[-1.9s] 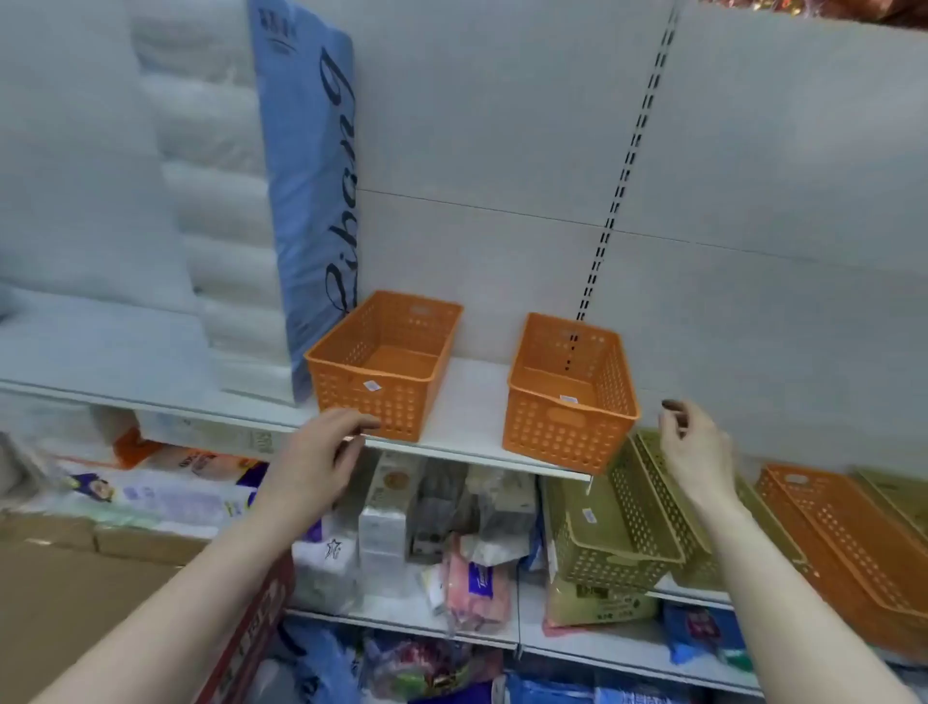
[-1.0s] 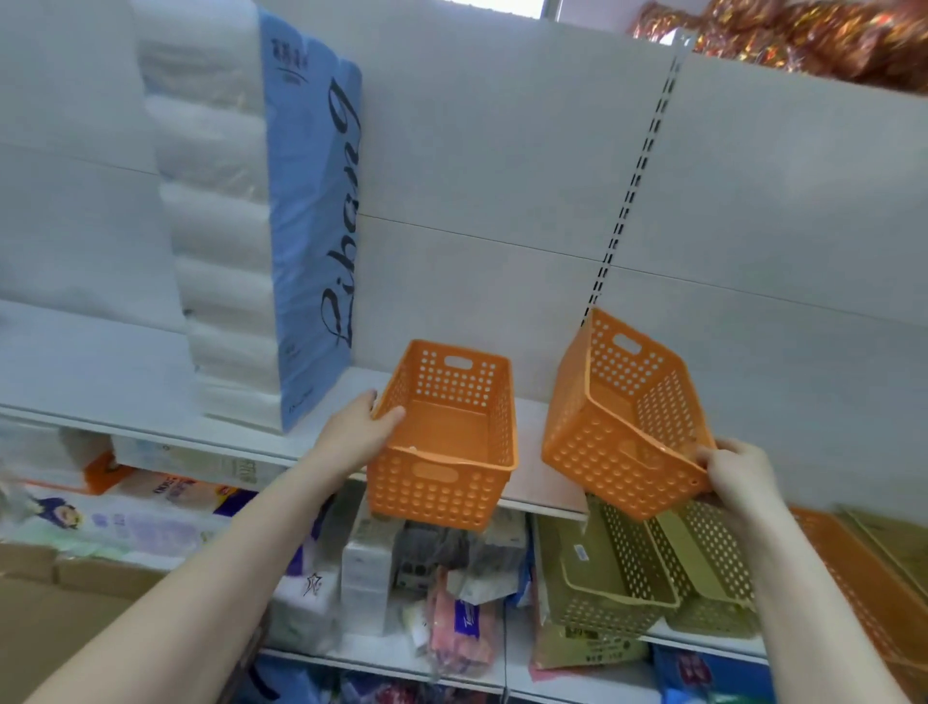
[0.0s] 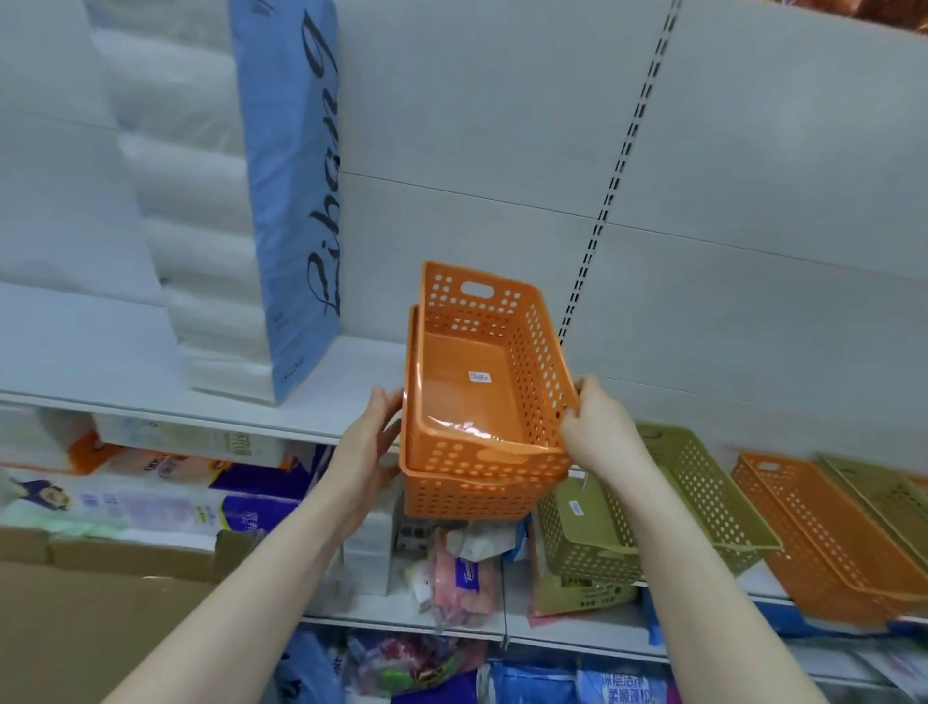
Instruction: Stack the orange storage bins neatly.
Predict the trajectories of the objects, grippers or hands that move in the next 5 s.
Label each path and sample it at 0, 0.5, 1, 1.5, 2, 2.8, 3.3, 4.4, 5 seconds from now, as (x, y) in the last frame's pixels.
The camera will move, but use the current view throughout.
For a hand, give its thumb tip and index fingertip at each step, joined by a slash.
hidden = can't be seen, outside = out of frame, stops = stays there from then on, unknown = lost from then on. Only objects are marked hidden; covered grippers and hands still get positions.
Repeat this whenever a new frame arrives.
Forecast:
orange perforated bin: (483, 375) (491, 435) (687, 535) outside (920, 465) (843, 511) outside outside outside
orange perforated bin: (829, 534) (829, 534) (829, 534) (829, 534) (829, 534) (903, 590) hidden outside hidden
left hand: (385, 383)/(420, 382) (435, 414)/(434, 381) (625, 498)/(622, 462) (848, 508)/(819, 482) (768, 524)/(751, 498) (817, 527)/(806, 514) outside outside outside
right hand: (572, 408)/(567, 395) (551, 417)/(548, 398) (752, 574)/(747, 514) outside outside (891, 525)/(878, 507) outside outside outside

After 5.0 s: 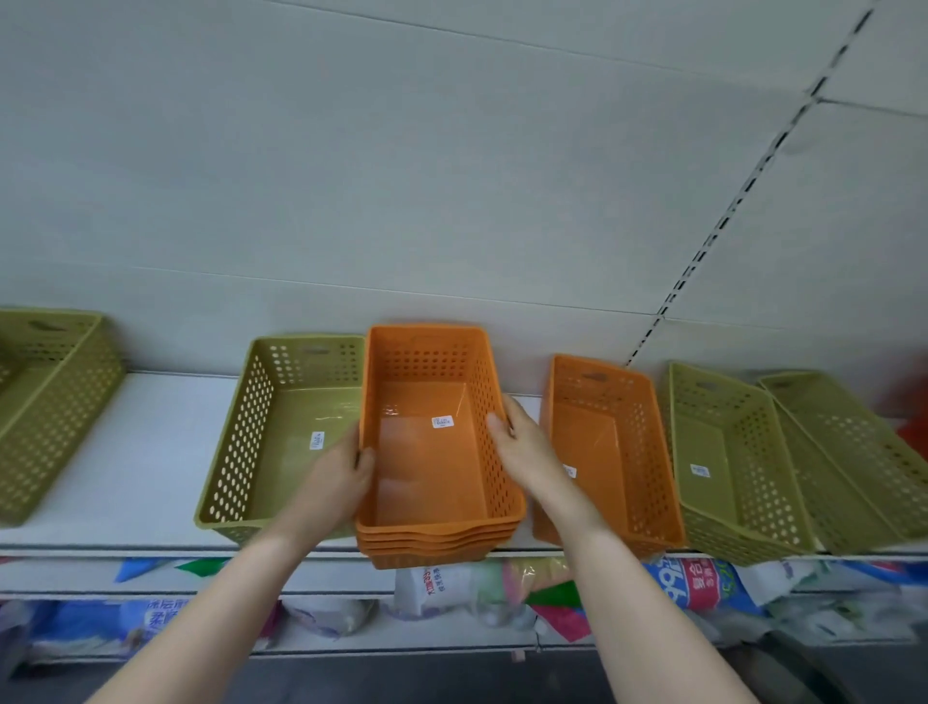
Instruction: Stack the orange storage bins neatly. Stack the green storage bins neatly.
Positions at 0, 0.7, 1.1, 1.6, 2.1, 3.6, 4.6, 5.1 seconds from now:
orange perforated bin: (435, 559) (425, 556) (436, 556) (476, 560) (544, 558) hidden hidden hidden
orange perforated bin: (612, 453) (551, 456) (635, 347) (483, 426) (557, 430) hidden hidden hidden
green perforated bin: (46, 399) (46, 399) (46, 399) (46, 399) (46, 399) (46, 399) (128, 361) outside
left hand: (372, 443)/(382, 421) (357, 444)/(360, 396) (382, 428)/(370, 388) (415, 402)/(428, 394) (518, 408)/(512, 387) outside outside outside
right hand: (495, 411)/(492, 388) (614, 456)/(621, 434) (721, 355)/(724, 342) (544, 429)/(535, 411) (634, 450)/(623, 428) outside (95, 345)/(118, 310) outside

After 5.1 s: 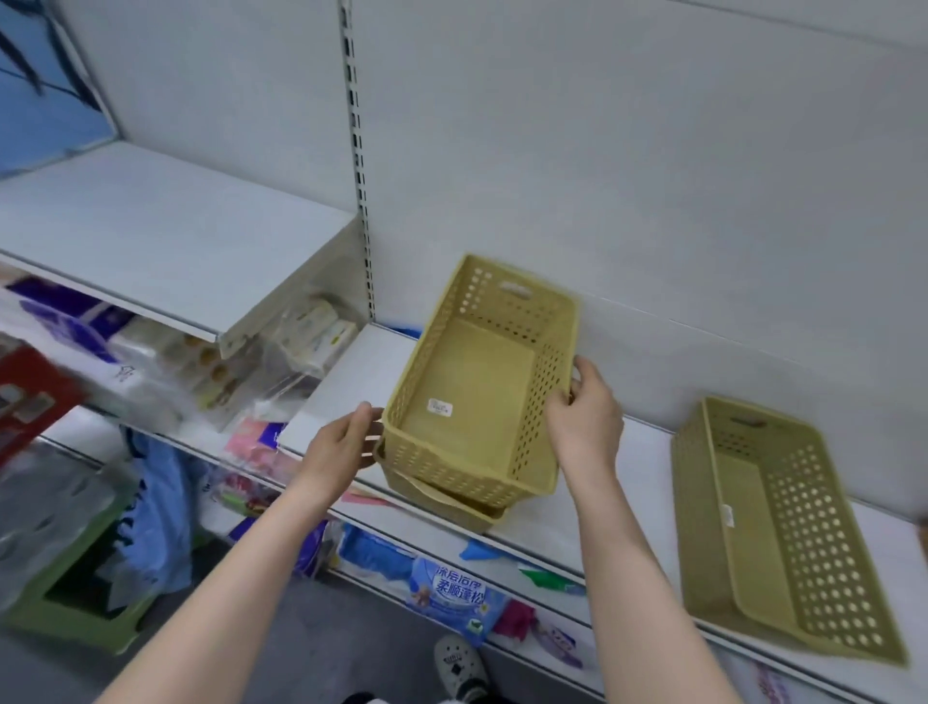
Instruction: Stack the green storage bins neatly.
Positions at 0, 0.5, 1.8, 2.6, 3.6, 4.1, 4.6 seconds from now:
green perforated bin: (447, 496) (483, 530) (638, 606) (677, 626) hidden hidden hidden
green perforated bin: (481, 377) (502, 413) (575, 466) (610, 574) hidden hidden hidden
green perforated bin: (776, 523) (776, 523) (774, 522) (682, 463) (714, 529) outside hidden
left hand: (367, 403)/(388, 418) (428, 401)/(445, 415) (579, 458)/(576, 434) (590, 445)/(612, 459) (673, 492)/(668, 479) outside outside
right hand: (562, 394)/(566, 359) (594, 437)/(588, 389) (869, 560)/(864, 532) (798, 495)/(778, 470) (791, 625)/(778, 588) outside unknown

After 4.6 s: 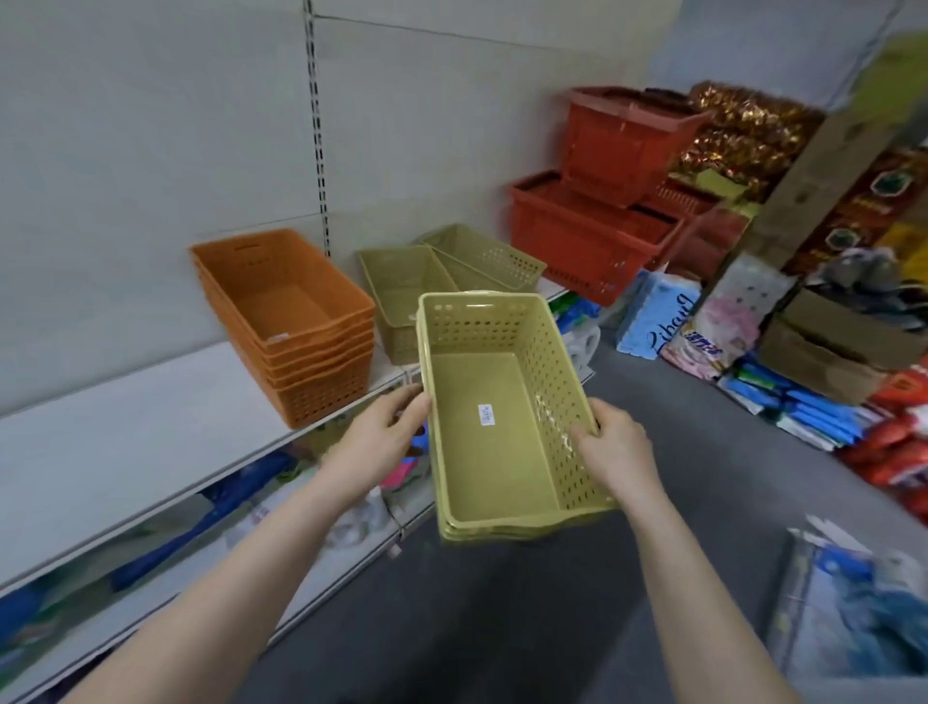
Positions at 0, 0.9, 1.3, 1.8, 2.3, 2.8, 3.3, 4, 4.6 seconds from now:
green perforated bin: (505, 411) (504, 211) (443, 249) (441, 278) (442, 281) (475, 302) hidden hidden hidden
green perforated bin: (403, 290) (423, 296) (463, 334) (481, 342) (479, 344) (491, 331) (495, 323) hidden hidden
green perforated bin: (486, 258) (486, 258) (486, 258) (486, 258) (480, 274) (445, 222) (447, 264) (449, 255) (428, 231)
left hand: (437, 394)/(434, 380) (455, 370)/(460, 341) (405, 279)/(405, 312) (423, 290)/(406, 292) (419, 288)/(399, 282) (427, 268)/(419, 281) (427, 263)/(404, 249) (460, 272)/(446, 273) (419, 280)/(424, 254)
right hand: (575, 424)/(564, 409) (545, 224)/(536, 217) (485, 252)/(476, 248) (469, 260)/(463, 268) (527, 259)/(519, 262) (504, 216)/(494, 209) (482, 249)/(471, 235) (496, 228)/(490, 241) (473, 247)/(474, 243)

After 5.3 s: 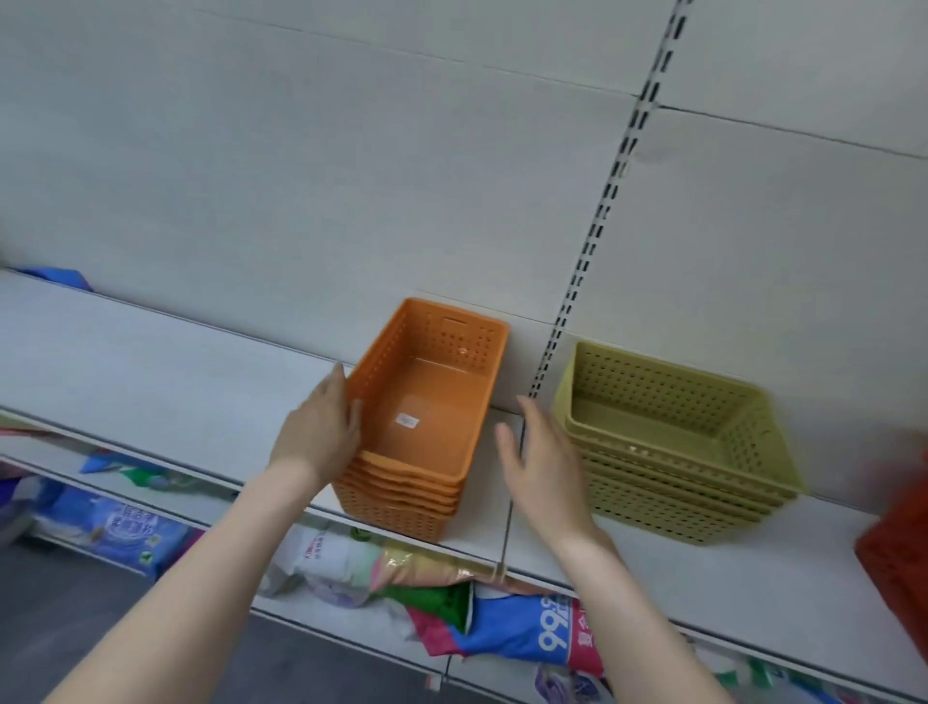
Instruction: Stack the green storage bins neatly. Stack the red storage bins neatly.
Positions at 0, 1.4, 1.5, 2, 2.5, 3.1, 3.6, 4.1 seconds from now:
orange perforated bin: (426, 399) (421, 337) (440, 307) (761, 257) (740, 336) (711, 362) stops
red shopping basket: (899, 559) (899, 559) (899, 559) (899, 559) (899, 559) (899, 559) (899, 559) outside
left hand: (353, 403)/(337, 367) (300, 297)/(314, 300) (301, 251)/(323, 272) (623, 218)/(629, 215) (644, 328)/(647, 302) (639, 356)/(628, 346) (813, 475)/(854, 424) outside
right hand: (502, 426)/(511, 396) (531, 372)/(521, 370) (584, 345)/(538, 354) outside (906, 378)/(864, 388) (872, 409)/(830, 403) outside outside

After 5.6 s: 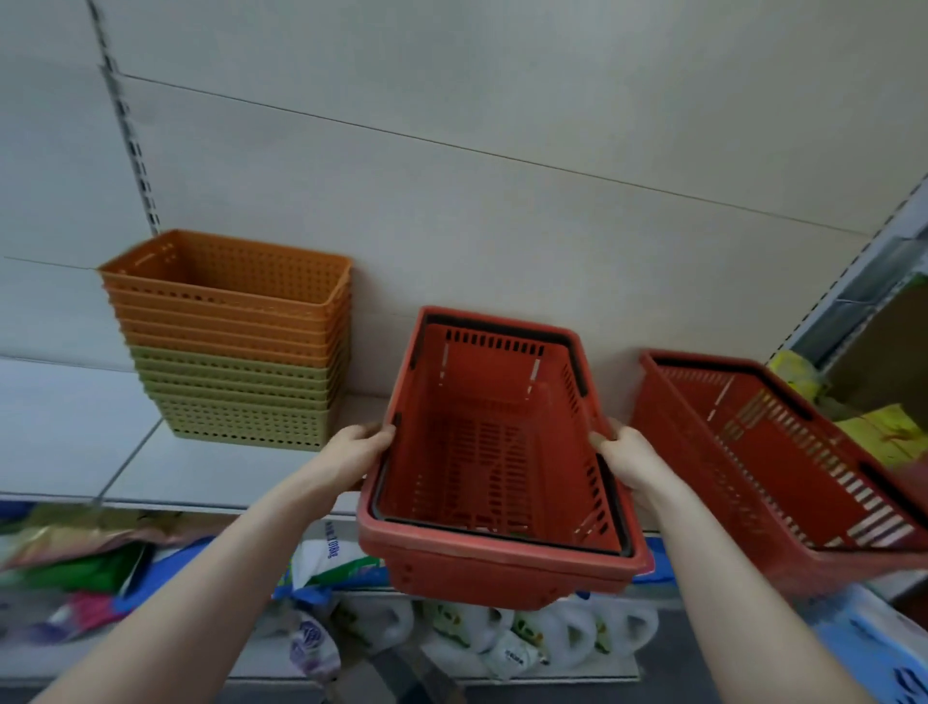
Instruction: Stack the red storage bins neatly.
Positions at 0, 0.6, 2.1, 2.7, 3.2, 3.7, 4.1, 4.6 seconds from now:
red shopping basket: (496, 443) (515, 433) (507, 428) (507, 428) (507, 428) hidden hidden hidden
red shopping basket: (493, 581) (507, 566) (495, 563) (495, 563) (495, 563) (495, 563) hidden hidden
red shopping basket: (776, 464) (776, 464) (803, 465) (884, 329) (565, 335) (519, 418) (517, 420) (440, 563)
left hand: (400, 420)/(409, 441) (417, 418)/(422, 412) (679, 427)/(679, 425) (642, 302)/(676, 277) (432, 253)/(458, 235) (417, 375)/(422, 360) (417, 381)/(429, 354) (323, 512)/(315, 459)
right hand: (591, 437)/(586, 429) (593, 416)/(598, 408) (864, 462)/(859, 449) outside (680, 295)/(678, 273) (594, 398)/(594, 389) (588, 404)/(584, 403) (564, 505)/(554, 469)

